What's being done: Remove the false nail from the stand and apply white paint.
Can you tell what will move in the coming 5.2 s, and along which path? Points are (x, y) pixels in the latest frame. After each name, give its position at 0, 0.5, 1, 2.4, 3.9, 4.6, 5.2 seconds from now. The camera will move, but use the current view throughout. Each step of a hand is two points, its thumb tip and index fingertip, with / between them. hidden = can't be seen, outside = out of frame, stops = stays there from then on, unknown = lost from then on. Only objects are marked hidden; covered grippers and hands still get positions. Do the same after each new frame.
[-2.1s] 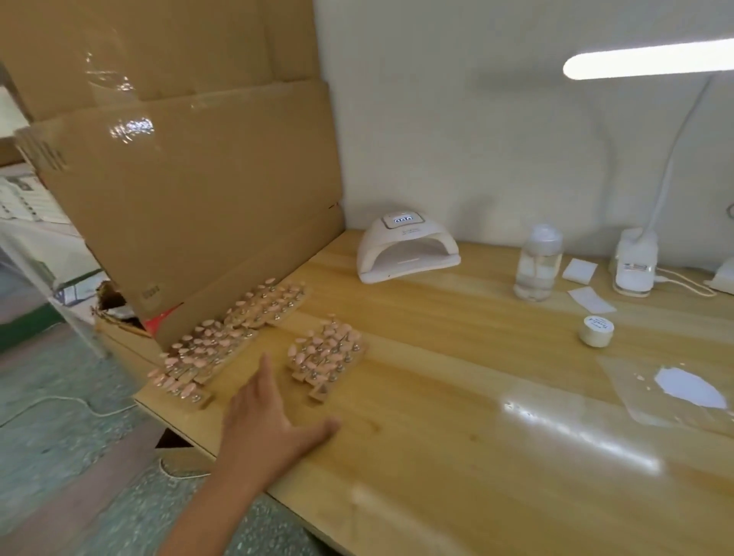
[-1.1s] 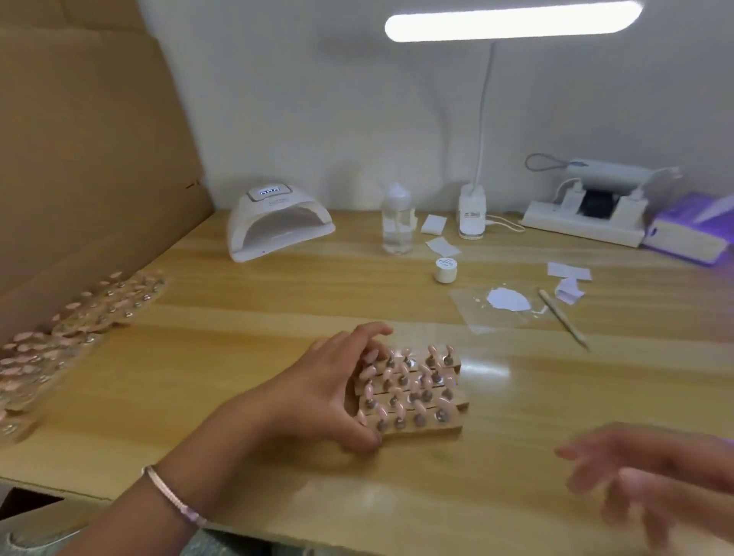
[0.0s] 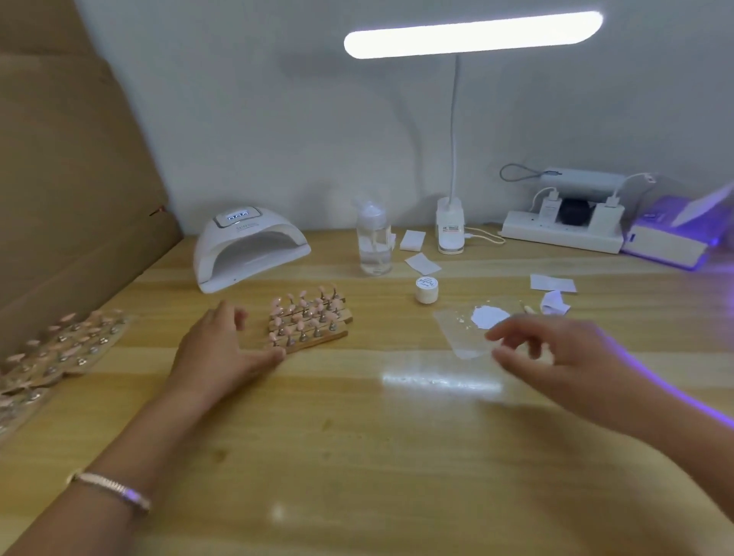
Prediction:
wooden stand with five pink false nails: (312, 337) (318, 338) (383, 370) (497, 378) stops
white dotting pen: (532, 314) (546, 332) (558, 312) (517, 284) (520, 283) (564, 257) (571, 319)
pink false nail on metal holder: hidden hidden (348, 367) (462, 375) (462, 375) (465, 369) (464, 368)
pink false nail on metal holder: hidden hidden (366, 366) (480, 367) stops
left hand: (284, 355)/(252, 317) (289, 358)/(278, 350) (350, 391)/(358, 378) (480, 416)/(460, 360) (477, 393)/(464, 358) (477, 377)/(472, 375) (466, 378)/(469, 374)
right hand: (491, 353)/(482, 345) (551, 329)/(559, 327) (543, 314)/(558, 318) (511, 284)/(502, 288) (516, 280)/(509, 285) (550, 242)/(553, 256) (540, 295)/(547, 314)

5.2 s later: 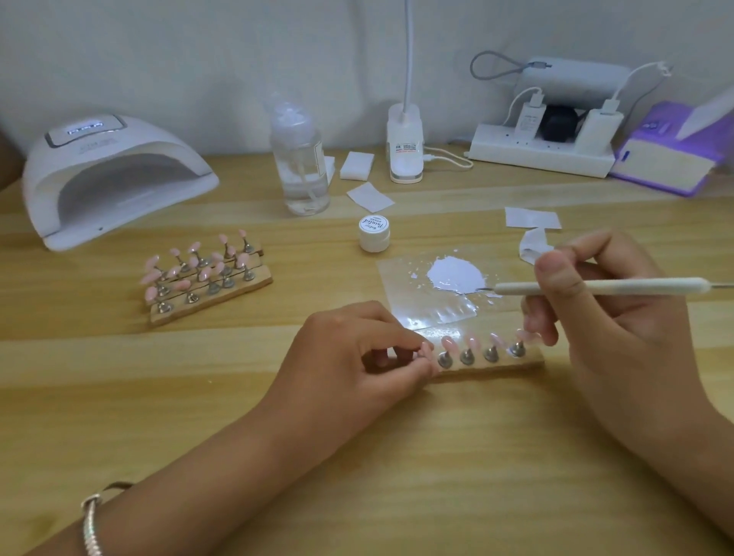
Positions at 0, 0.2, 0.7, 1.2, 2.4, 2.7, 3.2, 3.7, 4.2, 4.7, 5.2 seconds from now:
white dotting pen: (602, 287) (608, 293) (660, 318) (635, 337) (612, 353) (609, 350) (607, 349) (656, 323) (536, 206) (627, 225) (618, 361)
pink false nail on metal holder: (425, 351) (440, 359) (490, 385) (485, 411) (486, 403) (485, 402) (486, 403) (487, 401) (487, 394) (478, 388) (480, 389)
left hand: (430, 364)/(433, 361) (427, 353)/(423, 361) (512, 405)/(510, 390) (508, 429)/(505, 420) (499, 414)/(511, 410) (498, 415)/(509, 412) (498, 419)/(507, 418) (506, 418)/(507, 401) (510, 412)/(501, 409) (496, 401)/(489, 397) (496, 403)/(500, 400)
right hand: (551, 246)/(556, 276) (559, 244)/(528, 259) (570, 257)/(566, 333) (497, 326)/(548, 375) (490, 323)/(537, 381) (482, 322)/(526, 378) (482, 325)/(524, 380) (557, 268)/(606, 339) (472, 192)/(490, 249) (538, 157)/(503, 260) (482, 314)/(526, 385)

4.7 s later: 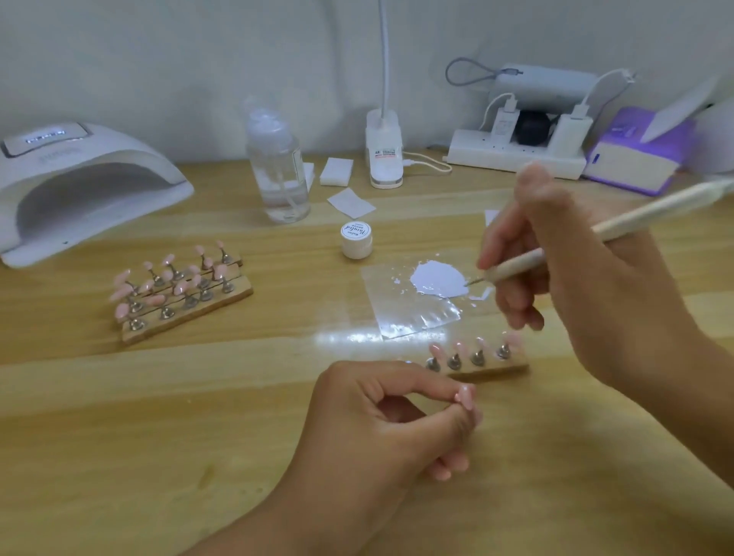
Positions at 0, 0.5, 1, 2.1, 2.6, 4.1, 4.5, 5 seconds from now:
white dotting pen: (606, 230) (604, 365) (595, 365) (543, 223) (503, 183) hidden (593, 360) (643, 322)
pink false nail on metal holder: (467, 397) (468, 401) (467, 402) (465, 395) (464, 391) (460, 397) (459, 392) (392, 330)
left hand: (486, 410)/(479, 406) (485, 412)/(490, 408) (487, 411)/(490, 412) (491, 416)/(489, 405) (491, 410)/(484, 405) (483, 413)/(487, 400) (486, 409)/(480, 398) (420, 346)/(412, 344)
right hand: (517, 164)/(487, 267) (469, 323)/(514, 393) (479, 323)/(513, 390) (470, 201)/(479, 265) (444, 182)/(455, 230) unknown

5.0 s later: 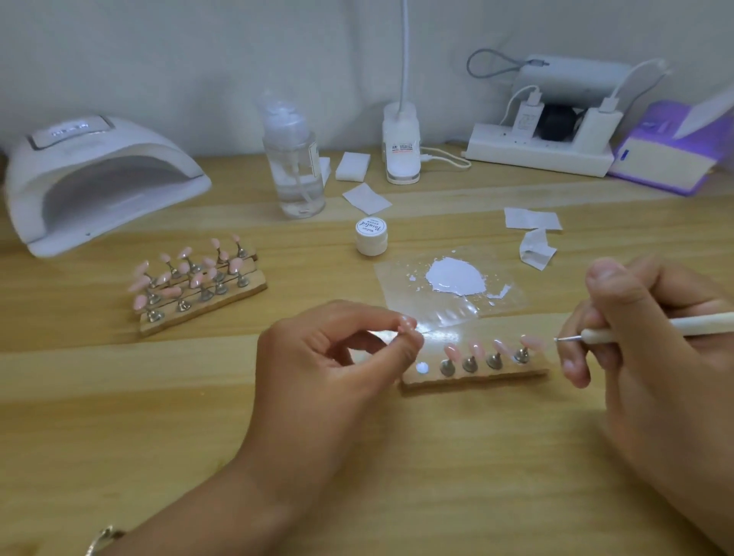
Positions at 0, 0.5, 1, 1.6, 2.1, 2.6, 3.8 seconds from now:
white dotting pen: (681, 327) (678, 327) (572, 217) (507, 242) (506, 243) (511, 244) (632, 249)
pink false nail on metal holder: (407, 327) (423, 353) (403, 367) stops
left hand: (436, 343)/(427, 341) (450, 369)/(445, 337) (427, 391)/(422, 371) (469, 413)/(450, 316) (454, 383)/(445, 316) (450, 379)/(442, 322) (469, 350)/(467, 350)
right hand: (618, 253)/(615, 331) (578, 268)/(595, 346) (513, 183)/(511, 239) (457, 225)/(482, 259) (462, 221)/(487, 256) (464, 224)/(489, 260) (532, 211)/(516, 270)

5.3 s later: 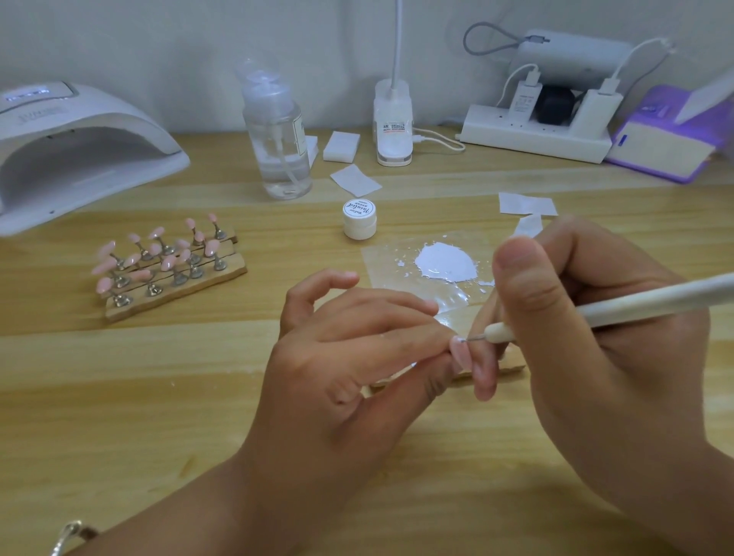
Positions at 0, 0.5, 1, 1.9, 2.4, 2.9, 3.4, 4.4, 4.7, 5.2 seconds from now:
white dotting pen: hidden hidden hidden (473, 196) (511, 183) hidden hidden hidden hidden hidden

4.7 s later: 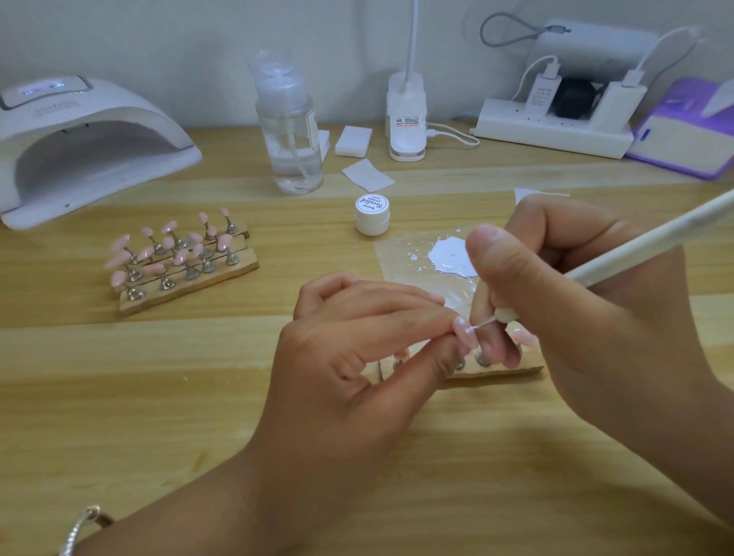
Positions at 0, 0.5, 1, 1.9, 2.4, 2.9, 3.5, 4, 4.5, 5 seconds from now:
white dotting pen: hidden hidden hidden (527, 221) (531, 231) (626, 199) (613, 251) (616, 259) (615, 260) (613, 254)

